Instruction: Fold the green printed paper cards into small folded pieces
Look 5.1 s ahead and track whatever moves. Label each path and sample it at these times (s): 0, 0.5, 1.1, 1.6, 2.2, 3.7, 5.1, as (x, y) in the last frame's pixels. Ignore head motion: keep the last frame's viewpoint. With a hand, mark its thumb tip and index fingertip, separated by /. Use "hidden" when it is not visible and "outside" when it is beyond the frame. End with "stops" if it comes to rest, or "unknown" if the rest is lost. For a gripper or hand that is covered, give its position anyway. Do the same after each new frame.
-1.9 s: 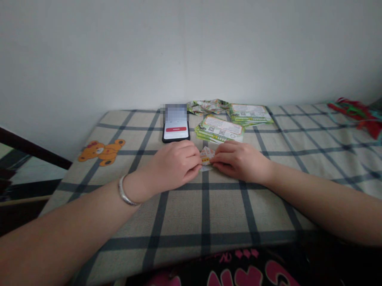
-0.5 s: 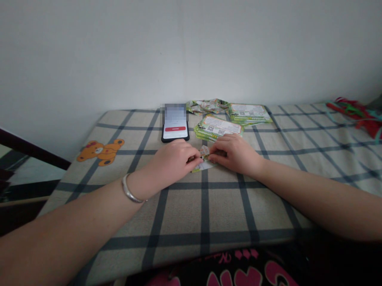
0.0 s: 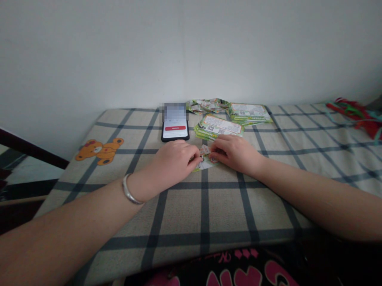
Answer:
left hand: (200, 158)/(194, 160) (201, 159)/(195, 159) (199, 158)/(202, 159) (198, 162)/(204, 160) (198, 162)/(203, 160) (188, 162)/(196, 166) unknown
right hand: (210, 155)/(213, 154) (210, 155)/(214, 154) (211, 154)/(213, 154) (215, 150)/(210, 153) (214, 160)/(209, 160) (230, 155)/(226, 160) (236, 151)/(231, 156)

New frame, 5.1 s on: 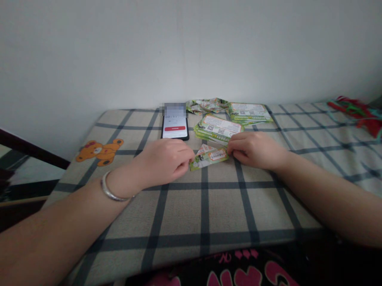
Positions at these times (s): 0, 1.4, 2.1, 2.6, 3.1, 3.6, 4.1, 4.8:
folded green printed paper card: (208, 156) (204, 165) (204, 161) (207, 155) (208, 158) (207, 159) (209, 166) (207, 166)
right hand: (235, 151)/(230, 156) (218, 161)/(214, 157) (218, 158)/(218, 157) (222, 153)/(222, 155) (220, 159)/(220, 159) (219, 163)/(217, 163) (224, 170)/(209, 157) (219, 167)/(210, 156)

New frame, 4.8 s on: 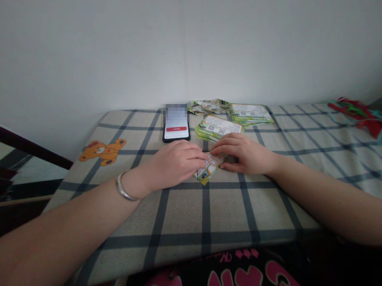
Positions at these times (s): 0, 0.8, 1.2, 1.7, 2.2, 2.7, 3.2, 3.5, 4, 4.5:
folded green printed paper card: (208, 166) (208, 159) (207, 156) stops
left hand: (199, 168)/(208, 166) (202, 171)/(201, 163) (200, 165)/(197, 165) (202, 162)/(197, 163) (201, 160)/(196, 161) (202, 160)/(198, 159) (202, 163)/(195, 161) (200, 159)/(192, 160) (199, 159)/(194, 158) (199, 160)/(194, 156)
right hand: (220, 167)/(212, 156) (217, 167)/(220, 160) (217, 162)/(225, 163) (215, 159)/(219, 160) (213, 158)/(216, 157) (213, 157)/(217, 157) (214, 157)/(219, 158) (214, 156)/(218, 157) (215, 156)/(217, 156) (218, 156)/(217, 155)

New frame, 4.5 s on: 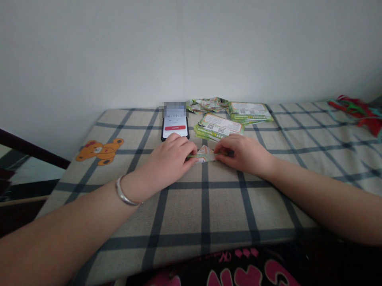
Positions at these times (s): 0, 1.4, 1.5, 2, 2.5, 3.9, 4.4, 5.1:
left hand: (197, 160)/(193, 156) (197, 161)/(204, 161) (197, 161)/(204, 162) (190, 160)/(200, 164) (184, 159)/(197, 166) (177, 162)/(186, 168) (197, 162)/(201, 150) (199, 164)/(206, 146)
right hand: (217, 156)/(216, 154) (219, 160)/(209, 162) (220, 159)/(211, 163) (226, 159)/(218, 164) (229, 159)/(223, 164) (238, 156)/(231, 164) (224, 160)/(220, 154) (218, 162)/(212, 156)

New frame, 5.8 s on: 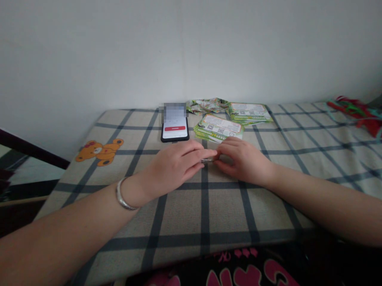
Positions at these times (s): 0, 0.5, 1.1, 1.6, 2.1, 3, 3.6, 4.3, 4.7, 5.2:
folded green printed paper card: (206, 159) (203, 159) (201, 157) (199, 163) (206, 157) (208, 157) (206, 161) (203, 160) (204, 159) (207, 160)
left hand: (201, 163)/(214, 153) (203, 161)/(201, 159) (204, 159)/(202, 156) (207, 158)/(201, 156) (204, 161)/(198, 163) (201, 161)/(198, 167) (203, 162)/(198, 164) (203, 162)/(200, 157) (205, 162)/(201, 162) (206, 162)/(200, 164)
right hand: (216, 162)/(217, 161) (214, 162)/(212, 160) (216, 158)/(215, 156) (217, 158)/(213, 155) (215, 158)/(213, 156) (215, 157)/(216, 155) (215, 159)/(213, 158) (216, 157)/(218, 156) (215, 158)/(212, 157) (217, 161)/(218, 163)

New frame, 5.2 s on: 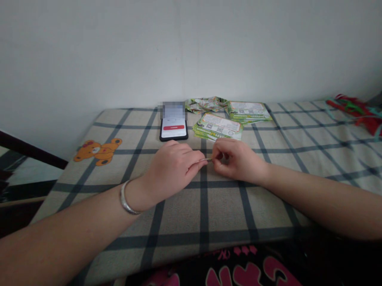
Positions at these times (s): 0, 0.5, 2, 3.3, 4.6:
folded green printed paper card: (205, 160) (206, 159) (205, 142) (199, 146) (207, 155)
left hand: (205, 162)/(199, 164) (203, 161)/(200, 162) (195, 155)/(193, 151) (200, 155)/(206, 153) (202, 160)/(200, 158)
right hand: (216, 161)/(217, 163) (218, 161)/(217, 161) (223, 141)/(226, 135) (210, 163)/(208, 160) (212, 156)/(211, 156)

